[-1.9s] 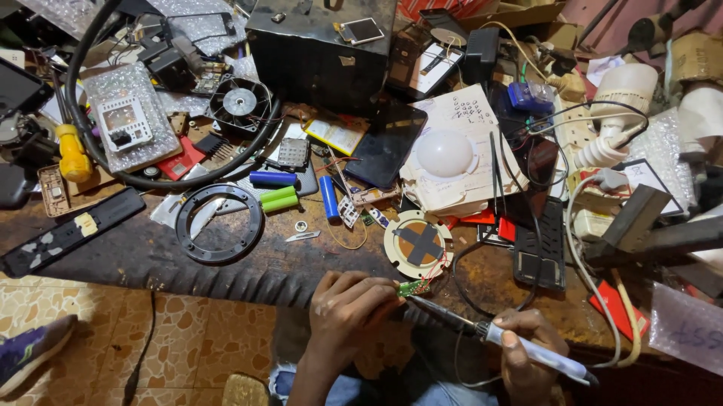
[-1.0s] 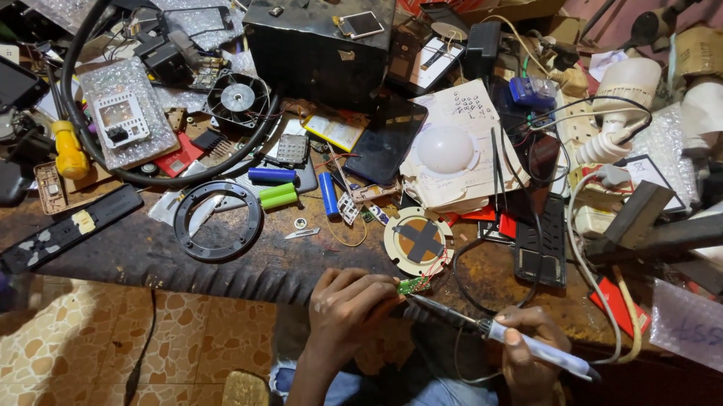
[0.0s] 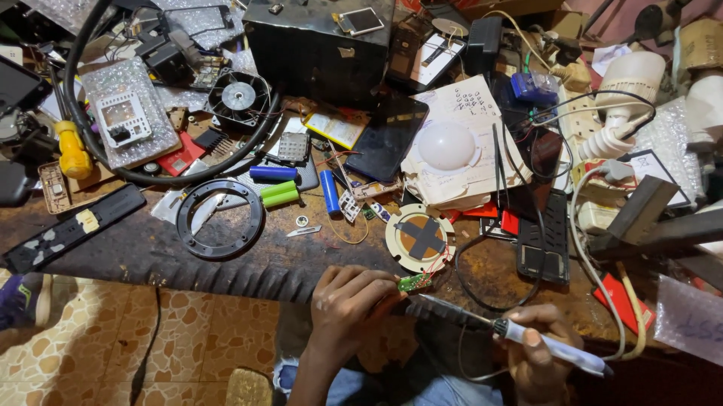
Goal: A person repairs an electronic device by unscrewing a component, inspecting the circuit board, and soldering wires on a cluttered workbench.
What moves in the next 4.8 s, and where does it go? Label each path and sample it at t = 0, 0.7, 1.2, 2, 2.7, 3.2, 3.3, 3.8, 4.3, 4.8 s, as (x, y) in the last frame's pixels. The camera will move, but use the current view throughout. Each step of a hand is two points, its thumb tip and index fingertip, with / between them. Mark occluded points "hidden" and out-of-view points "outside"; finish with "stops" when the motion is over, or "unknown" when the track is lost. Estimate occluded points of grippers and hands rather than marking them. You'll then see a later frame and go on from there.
soldering iron with pale blue handle: (514, 332) (546, 341) (554, 349) (505, 329) (490, 322) stops
small green circuit board: (415, 283) (420, 285) (424, 288) (404, 280) (400, 276) stops
left hand: (400, 289)/(395, 286) (409, 298)/(402, 280) (412, 297)/(405, 283) (397, 298)/(387, 282) (398, 292)/(388, 282) stops
right hand: (530, 334)/(515, 320) (565, 343)/(551, 328) (576, 350)/(559, 335) (506, 336)/(511, 320) (486, 319)/(489, 315) stops

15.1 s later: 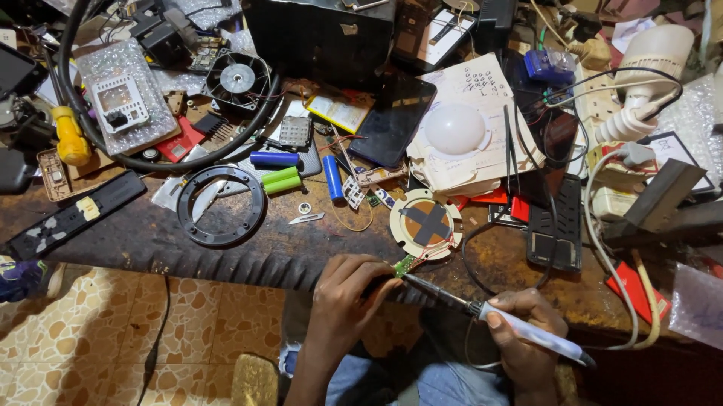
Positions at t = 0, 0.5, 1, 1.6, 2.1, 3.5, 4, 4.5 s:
soldering iron with pale blue handle: (495, 315) (494, 315) (493, 315) (493, 314) (494, 319) (519, 332) (434, 372) (260, 341)
left hand: (400, 282)/(392, 270) (400, 282)/(390, 270) (401, 281)/(391, 269) (400, 281)/(391, 269) (399, 281)/(391, 269) (393, 276)/(381, 255) outside/(450, 396) (264, 359)/(283, 372)
right hand: (494, 310)/(497, 309) (492, 311)/(495, 309) (493, 313)/(497, 309) (492, 312)/(496, 309) (494, 314)/(498, 310) (511, 349)/(539, 337) (442, 404)/(447, 337) (372, 384)/(370, 385)

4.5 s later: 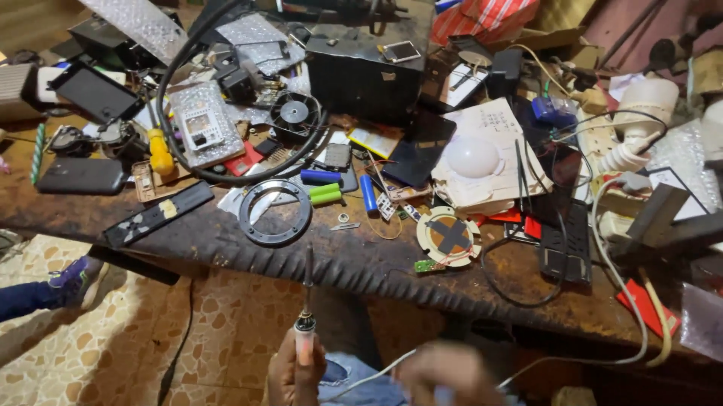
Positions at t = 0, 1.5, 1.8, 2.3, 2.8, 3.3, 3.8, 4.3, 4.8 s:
small metal blade: (345, 227) (328, 237) hidden hidden hidden hidden hidden hidden hidden
left hand: (309, 343)/(322, 361) (298, 333)/(322, 337) (303, 330)/(311, 354) (302, 332)/(326, 335) (302, 329)/(310, 352) (312, 332)/(311, 339) (311, 332)/(313, 339) (307, 334)/(310, 346) (304, 337)/(306, 356)
right hand: (405, 360)/(403, 362) (339, 247)/(343, 244) (333, 261)/(331, 259) (339, 258)/(336, 252) (339, 246)/(337, 248) (344, 252)/(341, 247) stops

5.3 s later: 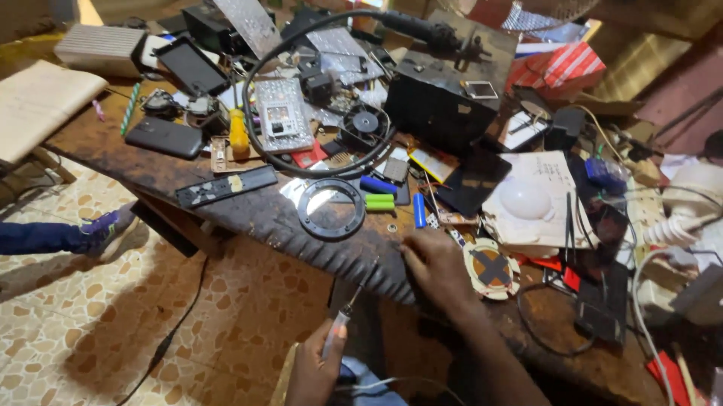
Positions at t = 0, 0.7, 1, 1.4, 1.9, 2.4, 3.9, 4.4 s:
soldering iron with pale blue handle: (341, 319) (339, 320) (342, 323) (342, 321) (338, 321) (338, 325) (553, 378) (656, 379)
small metal blade: hidden (391, 237) hidden hidden hidden hidden (394, 261) (394, 261)
left hand: (342, 330)/(342, 348) (341, 329)/(342, 348) (344, 328)/(342, 347) (345, 333)/(340, 332) (341, 335)/(333, 326) (343, 336)/(330, 333) (606, 405)/(600, 395) (467, 302)/(463, 275)
right hand: (399, 255)/(395, 247) (396, 251)/(396, 250) (392, 262)/(393, 262) (401, 255)/(396, 253) (398, 255)/(395, 256) (397, 242)/(399, 243) outside/(569, 399) (676, 387)/(686, 370)

